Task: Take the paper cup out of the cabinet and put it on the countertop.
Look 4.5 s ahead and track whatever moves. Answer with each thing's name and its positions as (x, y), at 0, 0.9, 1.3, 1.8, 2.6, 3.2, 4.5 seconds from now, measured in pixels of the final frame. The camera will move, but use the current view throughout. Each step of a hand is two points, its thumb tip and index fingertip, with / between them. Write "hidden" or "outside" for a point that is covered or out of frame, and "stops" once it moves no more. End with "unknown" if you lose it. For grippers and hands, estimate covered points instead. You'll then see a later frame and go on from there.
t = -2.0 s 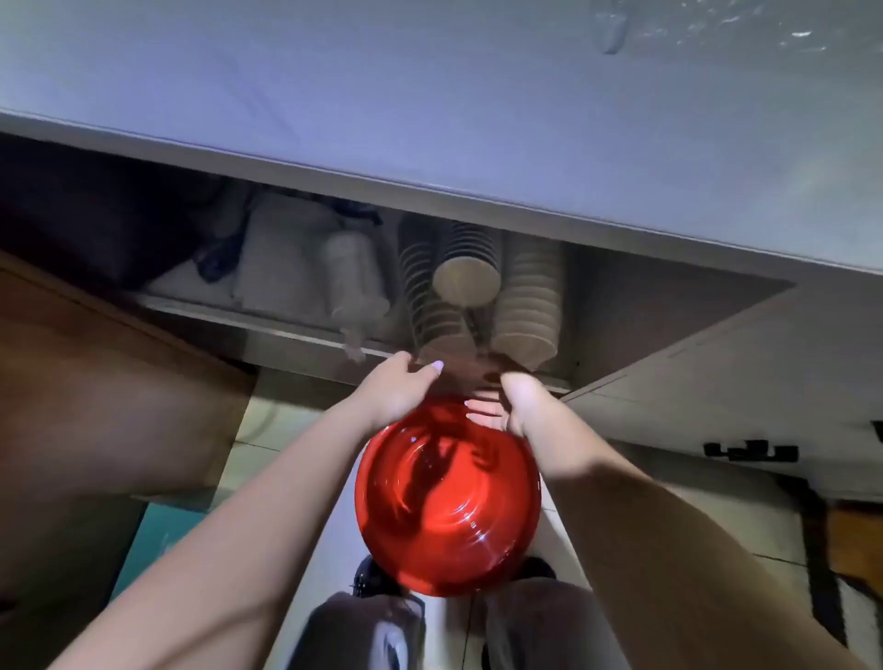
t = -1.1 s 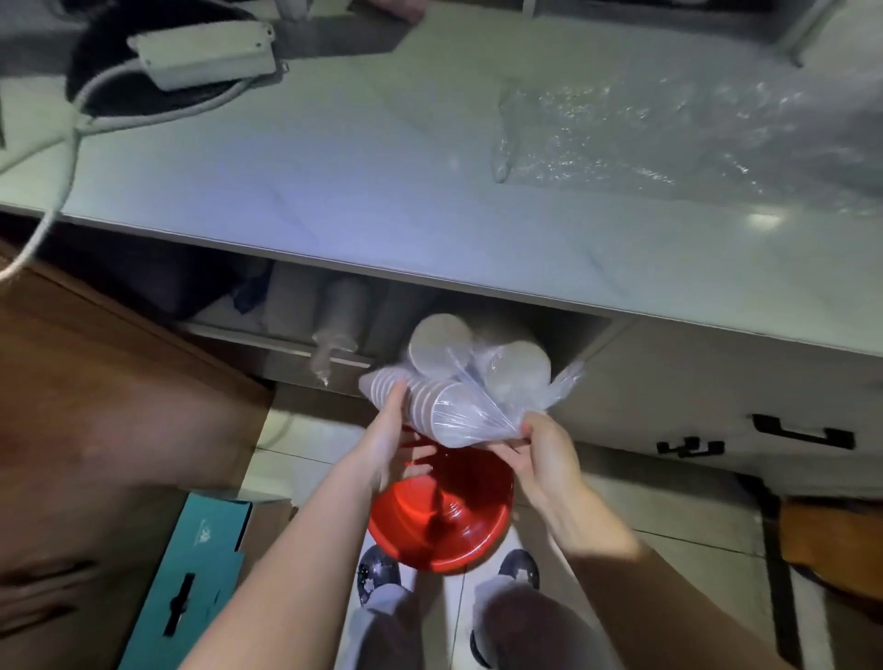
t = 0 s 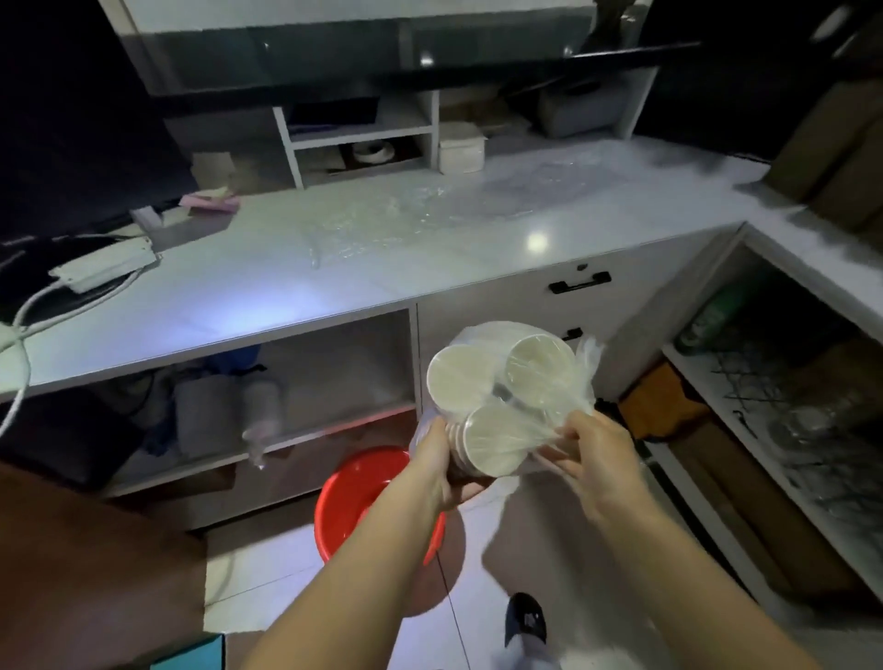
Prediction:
plastic bag of stacked paper cups: (502, 395) (770, 207) (678, 132) (549, 146) (531, 178) (515, 184) (515, 184)
left hand: (469, 406)/(482, 428) (722, 219)/(721, 252) (653, 138)/(646, 162) (535, 143)/(519, 154) (519, 188)/(500, 210) (478, 241)/(472, 271) (189, 402)/(192, 414)
right hand: (561, 433)/(544, 414) outside/(870, 227) (765, 177)/(776, 160) (593, 184)/(597, 160) (568, 215)/(563, 213) (537, 259)/(529, 265) (277, 388)/(279, 397)

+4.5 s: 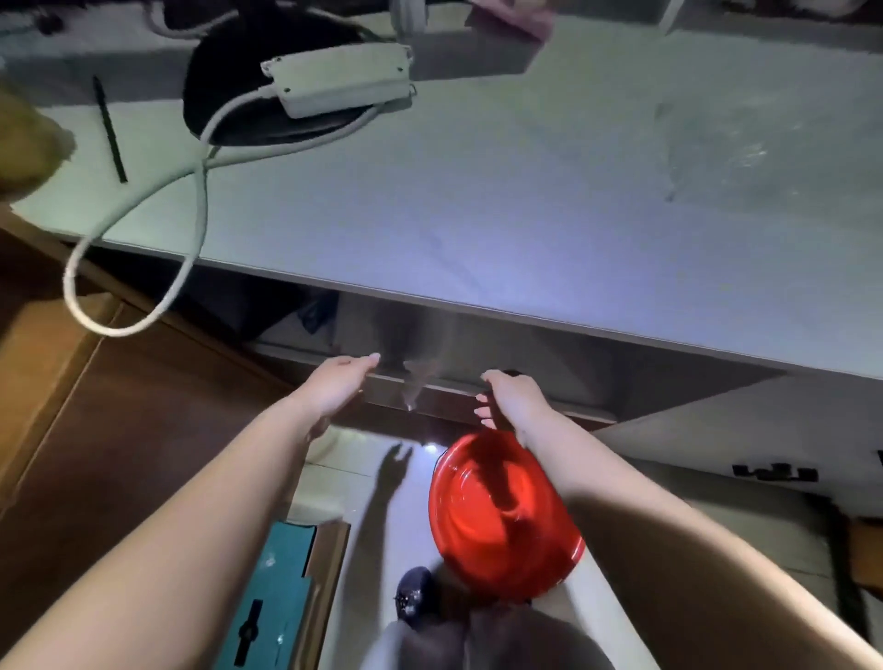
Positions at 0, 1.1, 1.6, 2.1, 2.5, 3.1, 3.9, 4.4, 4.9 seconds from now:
plastic bag of white cup lids: (428, 345) (452, 363) (461, 423) (838, 542) outside outside outside outside outside
left hand: (374, 353)/(372, 366) (441, 370)/(429, 383) (476, 436)/(457, 459) outside/(865, 618) unknown
right hand: (480, 376)/(477, 386) (465, 371)/(464, 360) (502, 447)/(493, 427) outside outside outside outside outside outside

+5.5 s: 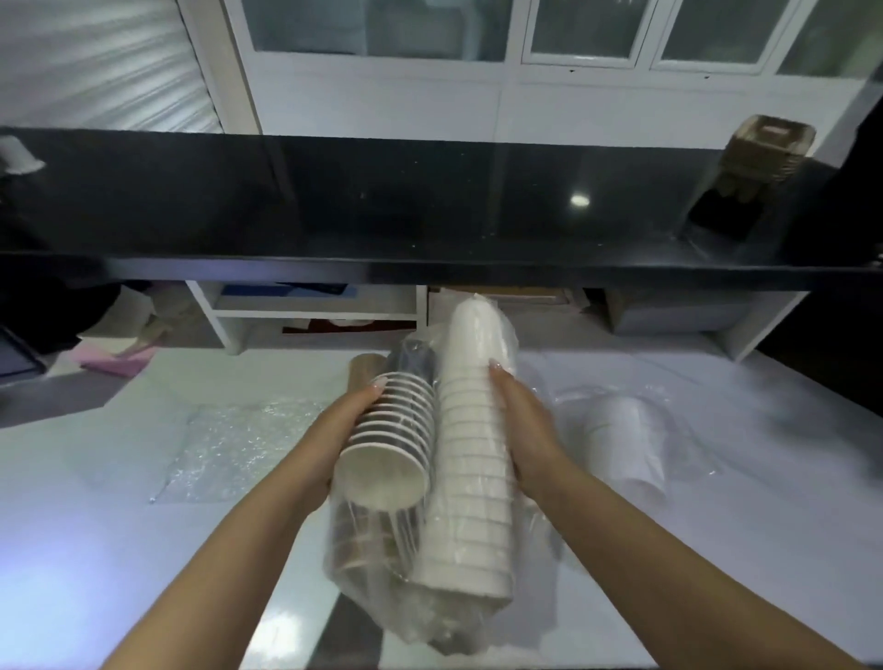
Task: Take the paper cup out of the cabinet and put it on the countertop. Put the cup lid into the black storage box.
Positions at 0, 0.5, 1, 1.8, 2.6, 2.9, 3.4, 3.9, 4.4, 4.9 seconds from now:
plastic bag of stacked paper cups: (430, 463) (353, 446) (365, 446) (334, 376) stops
plastic bag of white cup lids: (625, 445) (625, 445) (625, 445) (560, 393) (517, 418) stops
black compartment storage box: (848, 193) (848, 193) (848, 193) (848, 193) (848, 193) (848, 193) (848, 193) outside outside outside
left hand: (384, 391)/(403, 407) (284, 365)/(308, 379) (383, 314)/(377, 290) (560, 393)/(546, 396) (653, 316)/(638, 288) (832, 242)/(801, 218) outside/(814, 176) (853, 184)/(825, 192) (828, 203)/(825, 206) (792, 212)/(803, 210)
right hand: (487, 360)/(479, 377) (376, 333)/(391, 359) (499, 377)/(511, 367) (571, 382)/(593, 377) (678, 302)/(670, 298) (862, 255)/(841, 255) outside outside outside outside

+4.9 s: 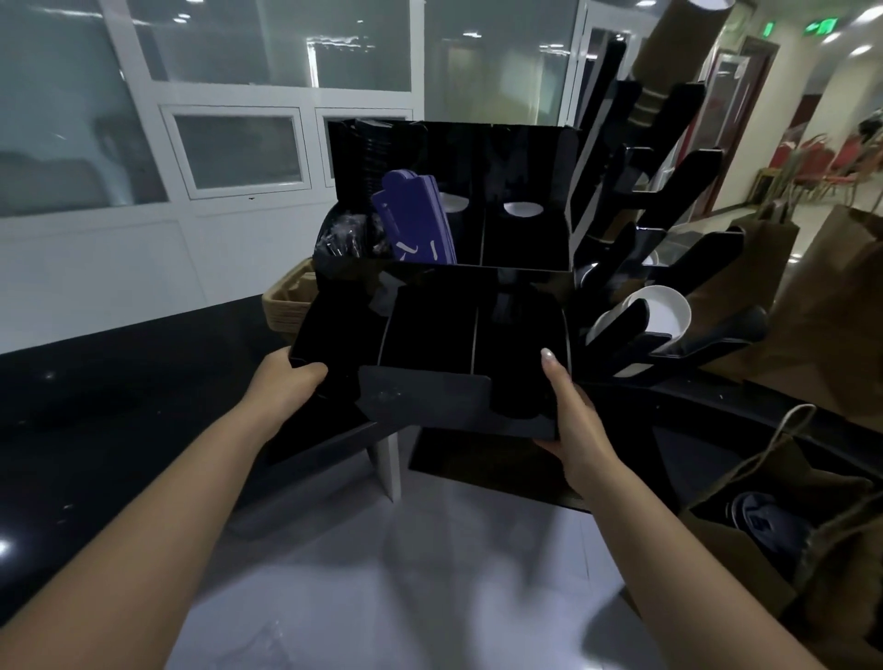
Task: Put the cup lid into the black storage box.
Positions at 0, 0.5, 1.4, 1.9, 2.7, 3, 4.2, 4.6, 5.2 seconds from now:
black compartment storage box: (441, 279) (435, 279) (426, 305) (432, 449) outside outside (469, 654) stops
left hand: (320, 375)/(319, 376) (320, 391)/(326, 345) (286, 463)/(292, 377) outside/(162, 627) outside outside outside outside outside
right hand: (540, 356)/(535, 365) (539, 348)/(529, 350) (565, 426)/(541, 376) outside/(635, 606) outside outside outside outside outside

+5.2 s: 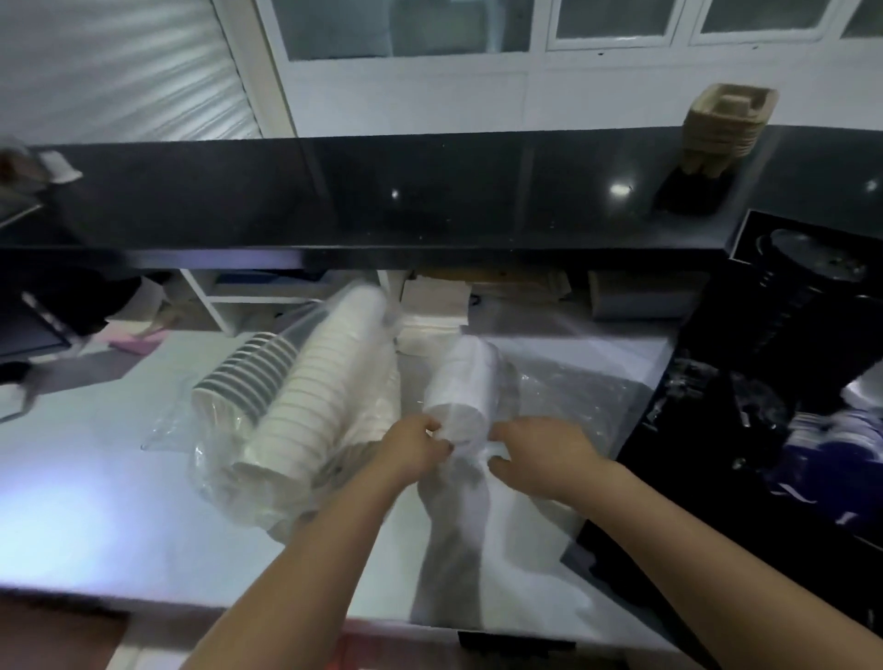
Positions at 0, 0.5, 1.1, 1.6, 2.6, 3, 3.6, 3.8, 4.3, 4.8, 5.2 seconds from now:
plastic bag of white cup lids: (461, 391) (459, 378) (470, 406) (471, 409) (479, 399) (486, 400) (499, 405) (506, 406) (525, 425) (511, 420) (504, 400)
left hand: (457, 446)/(442, 437) (442, 375)/(454, 381) (469, 394)/(465, 394) (472, 397)/(466, 406) (477, 407)/(465, 401) (463, 379)/(468, 394) (482, 391)/(470, 404) (492, 400)/(492, 403) (531, 414)/(493, 416) (542, 389)/(523, 420) (547, 446)/(523, 458)
right hand: (491, 449)/(490, 426) (462, 390)/(462, 380) (508, 400)/(491, 401) (505, 414)/(495, 414) (469, 408)/(478, 414) (511, 404)/(512, 416) (517, 429)/(506, 423) (534, 430)/(542, 429) (598, 464)/(592, 476) (542, 440)/(529, 423) (541, 456)/(555, 450)

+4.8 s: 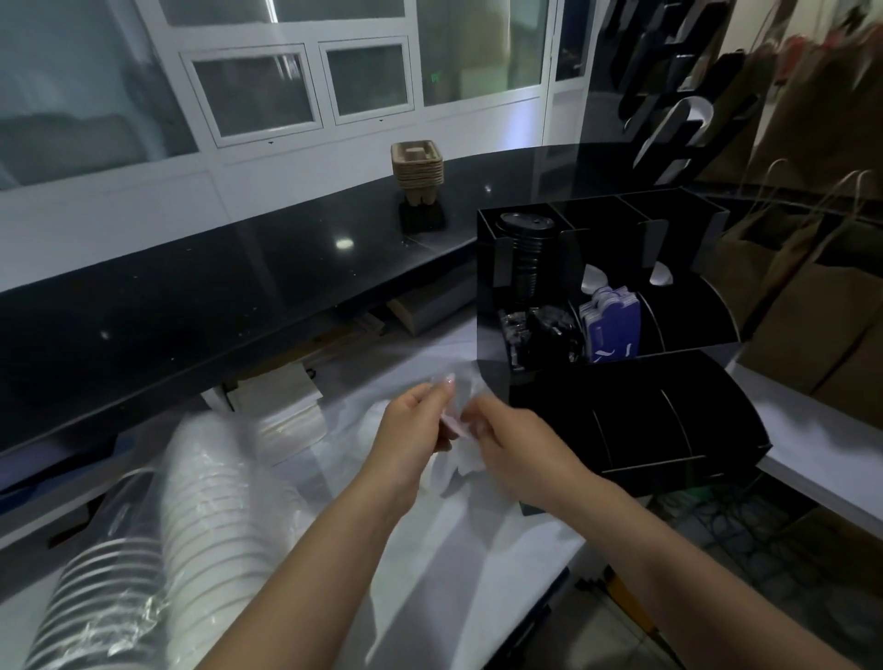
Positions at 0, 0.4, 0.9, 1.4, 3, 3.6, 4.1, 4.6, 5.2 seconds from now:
plastic bag of white cup lids: (428, 435) (409, 423) (415, 432) (415, 430) (440, 444) (443, 456) (440, 461) (440, 465) (443, 469)
left hand: (453, 380)/(457, 411) (484, 419)/(474, 440) (469, 463)/(475, 447) (455, 459)/(453, 485) (470, 440)/(470, 420) (407, 463)/(427, 408) (403, 461)/(430, 407) (398, 467)/(430, 410) (390, 470)/(429, 412)
right hand: (477, 418)/(456, 416) (476, 436)/(479, 427) (485, 463)/(474, 449) (474, 444)/(468, 444) (484, 470)/(479, 468) unknown

